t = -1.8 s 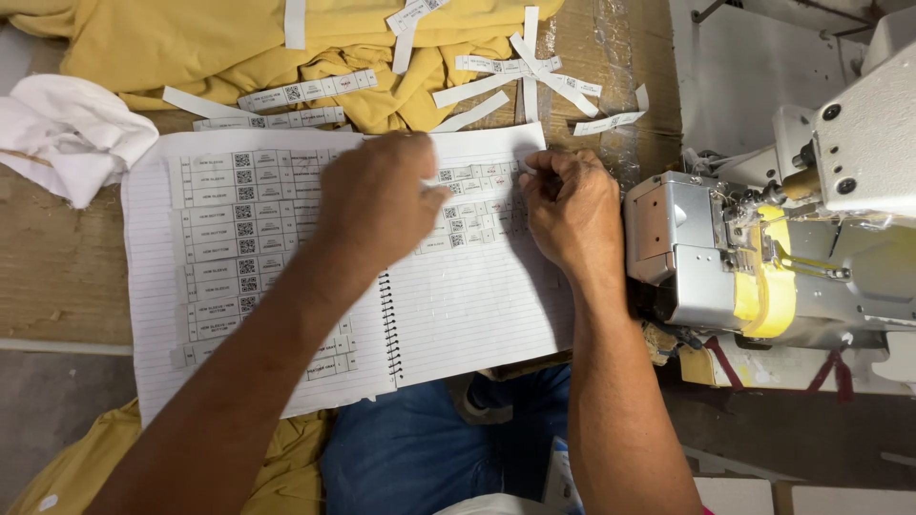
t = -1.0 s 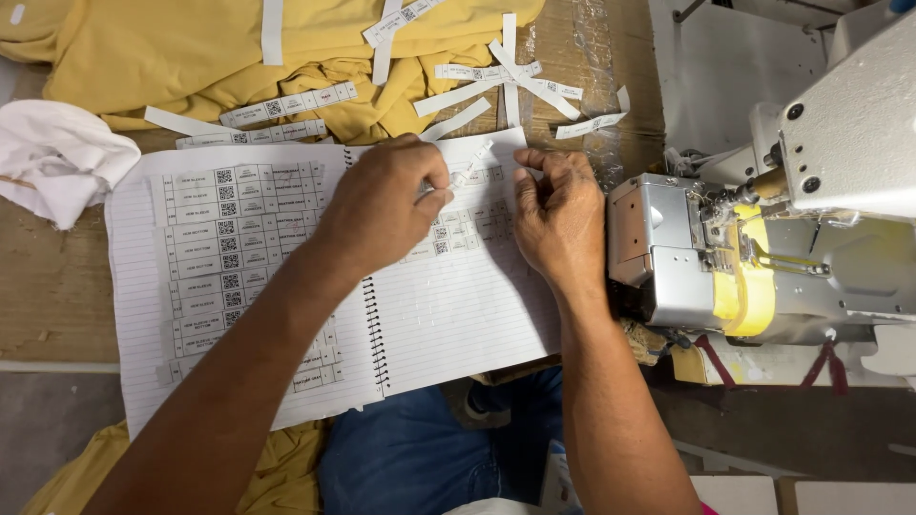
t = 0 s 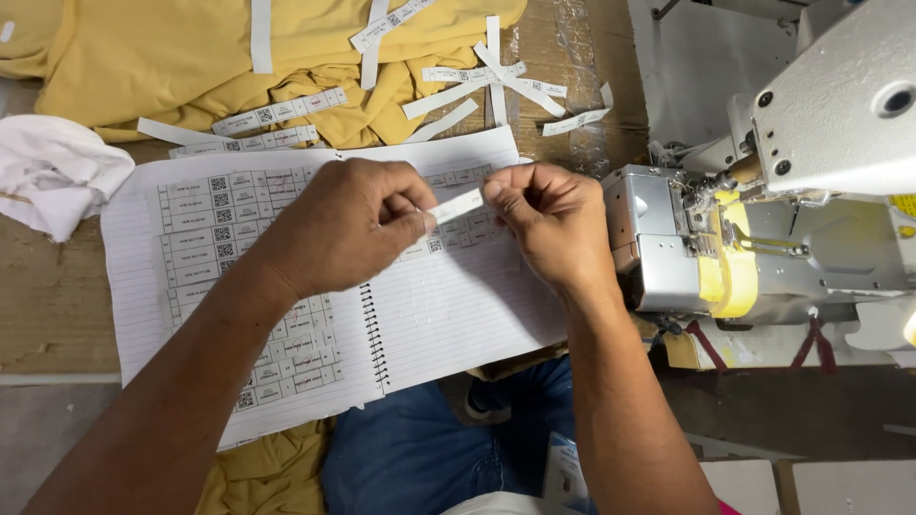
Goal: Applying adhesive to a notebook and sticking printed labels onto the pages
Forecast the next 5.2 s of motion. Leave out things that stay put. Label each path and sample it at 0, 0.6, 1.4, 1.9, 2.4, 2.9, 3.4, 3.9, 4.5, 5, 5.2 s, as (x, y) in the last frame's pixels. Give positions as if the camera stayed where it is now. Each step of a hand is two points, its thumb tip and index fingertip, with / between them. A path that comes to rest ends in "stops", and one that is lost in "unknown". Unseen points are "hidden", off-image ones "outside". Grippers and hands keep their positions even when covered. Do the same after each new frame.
white QR-code label strip: (455, 207) (449, 187) (446, 190) (445, 196) (443, 198) (442, 200) (436, 197) (439, 197) (436, 199) (445, 192) (450, 193)
left hand: (418, 221)/(430, 217) (394, 193)/(402, 205) (377, 205)/(395, 214) (387, 194)/(384, 215) (385, 194)/(388, 204) (384, 191)/(387, 198) (386, 191)/(389, 195) (382, 191)/(386, 191) (371, 200)/(386, 175) (416, 247)/(411, 179) (423, 242)/(418, 203)
right hand: (483, 184)/(485, 188) (502, 174)/(498, 194) (498, 177)/(491, 194) (496, 184)/(495, 184) (496, 186)/(495, 183) (497, 188)/(496, 185) (491, 183)/(500, 184) (493, 187)/(501, 185) (488, 181)/(501, 195) (475, 491)/(473, 483) (489, 507)/(480, 505)

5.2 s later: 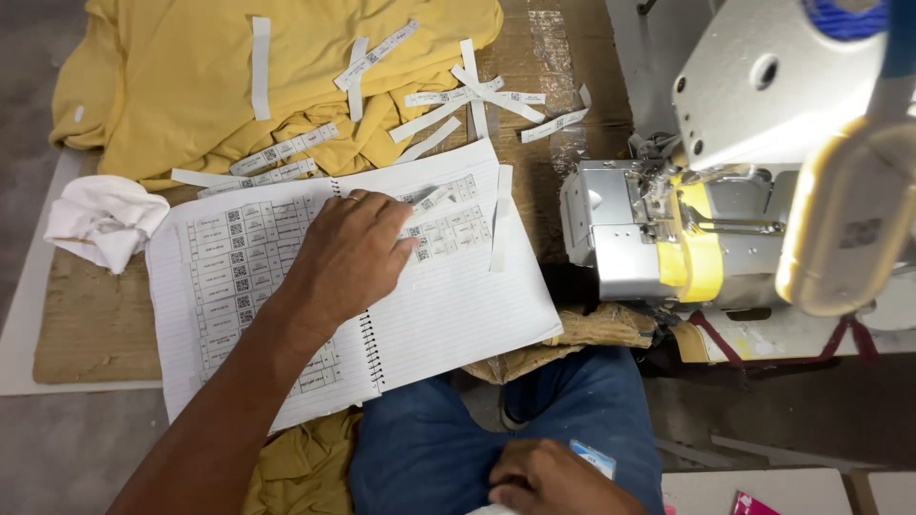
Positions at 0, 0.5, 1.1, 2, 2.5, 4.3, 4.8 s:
white QR-code label strip: (432, 200) (422, 209) (439, 206) (422, 212) (422, 209) (501, 407) (497, 401)
left hand: (412, 247)/(404, 212) (368, 225)/(370, 210) (439, 256)/(434, 211) (371, 277)/(370, 229) (376, 268)/(364, 222) (483, 405)/(478, 408) (474, 395)/(476, 396)
right hand: (490, 495)/(484, 494) (503, 420)/(506, 429) (503, 414)/(507, 422) stops

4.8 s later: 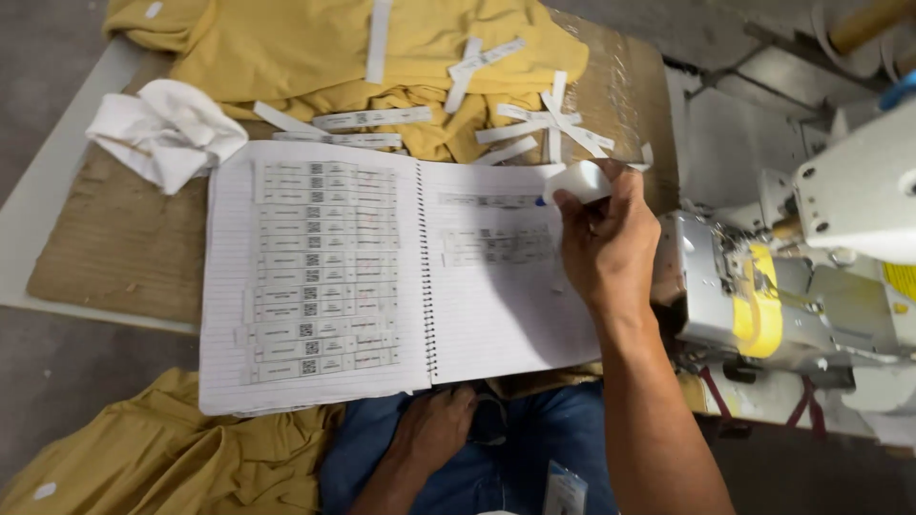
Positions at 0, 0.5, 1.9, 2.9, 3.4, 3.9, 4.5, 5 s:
white QR-code label strip: (492, 415) (493, 413) (575, 472) (533, 275) (548, 356) (570, 477) (548, 469) (477, 307)
white glue bottle with blue tip: (577, 185) (585, 175) outside hidden hidden hidden hidden hidden
left hand: (472, 405)/(469, 407) (475, 405)/(471, 412) (557, 464)/(559, 459) (499, 254)/(502, 253) (642, 493)/(615, 484) (554, 503)/(548, 474) (530, 468)/(523, 479) (419, 304)/(414, 316)
right hand: (564, 196)/(598, 182) (569, 187)/(604, 166) outside (603, 481)/(594, 453) unknown

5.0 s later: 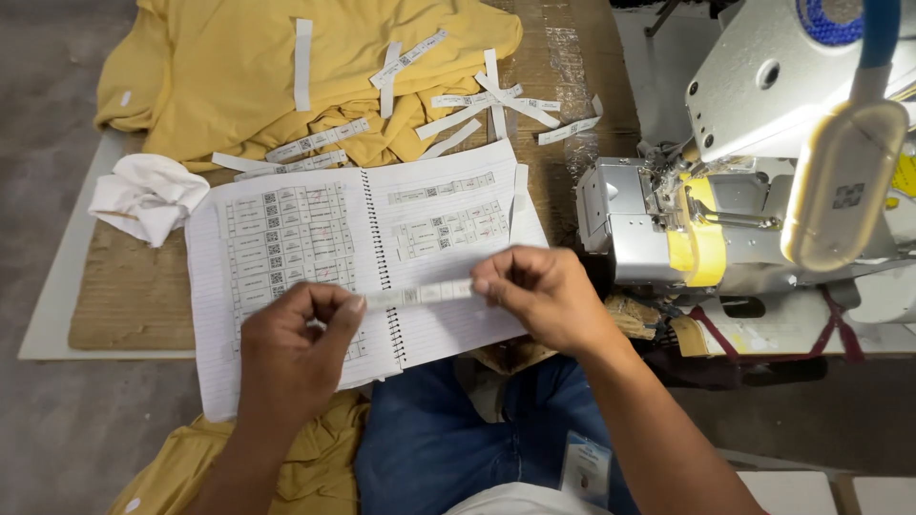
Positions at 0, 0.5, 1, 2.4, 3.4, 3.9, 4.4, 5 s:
white QR-code label strip: (418, 295) (419, 191) (422, 189) (423, 189) (409, 198) (409, 196) (416, 192) (431, 184)
left hand: (357, 301)/(357, 313) (387, 205)/(383, 208) (396, 210)/(390, 216) (396, 208)/(392, 212) (391, 203)/(386, 213) (390, 205)/(384, 211) (382, 204)/(382, 185) (442, 247)/(439, 195)
right hand: (477, 286)/(475, 283) (494, 189)/(490, 178) (502, 186)/(498, 177) (497, 185)/(496, 177) (499, 187)/(496, 178) (495, 187)/(493, 178) (497, 182)/(497, 179) (509, 354)/(503, 328)

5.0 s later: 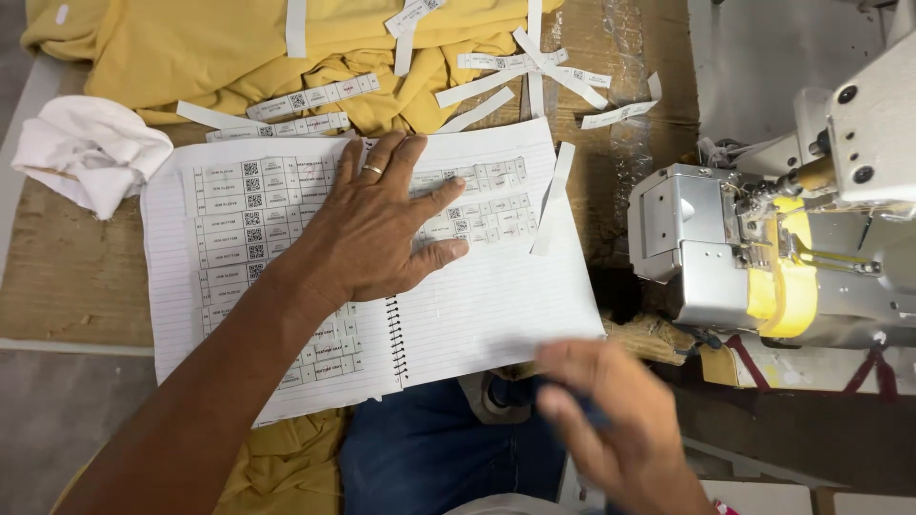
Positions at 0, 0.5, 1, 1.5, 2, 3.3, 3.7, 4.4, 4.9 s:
white label strip with blank back: (552, 197) (552, 197) (579, 165) (615, 86) (585, 121) stops
white QR-code label strip: (415, 11) (415, 11) (415, 11) (415, 11) outside (523, 309) (558, 405) (568, 411) (569, 378)
white paper label strip: (405, 40) (405, 40) (405, 40) (405, 40) hidden (523, 234) (527, 275) (521, 255) (480, 151)
white QR-code label strip: hidden hidden hidden hidden hidden (481, 259) (498, 304) (519, 308) outside
left hand: (464, 247)/(462, 179) (541, 259)/(528, 202) (561, 210)/(568, 178) (594, 103)/(601, 123) (471, 17)/(474, 2) (504, 377)/(502, 379) (547, 447)/(553, 441) (478, 304)/(502, 282) outside
right hand: (544, 398)/(536, 361) (536, 421)/(529, 423) (530, 412)/(525, 417) (532, 409)/(525, 411) (529, 406)/(522, 406) (549, 438)/(536, 430) (574, 458)/(537, 411) (580, 415)/(574, 414) (569, 382)/(568, 393)

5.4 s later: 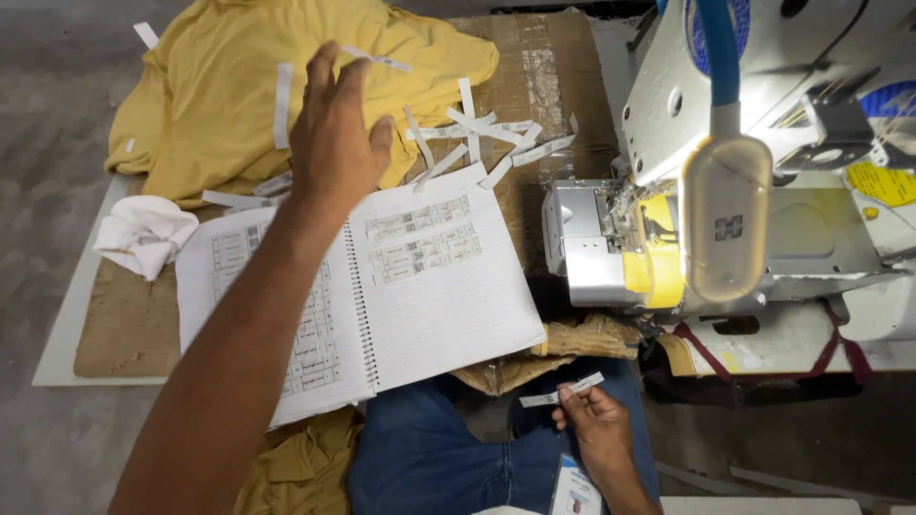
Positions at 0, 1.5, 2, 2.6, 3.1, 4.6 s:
white QR-code label strip: (563, 392) (516, 450) (512, 446) (519, 445) (512, 433) (498, 414)
left hand: (388, 121)/(366, 68) (497, 436)/(493, 437) (493, 433)/(489, 437) (483, 440)/(479, 448) (463, 435)/(464, 444) (446, 418)/(447, 421)
right hand: (563, 392)/(558, 395) (564, 480)/(560, 493) (568, 476)/(561, 486) (579, 454)/(577, 460) (574, 431)/(573, 440) (561, 417)/(561, 425)

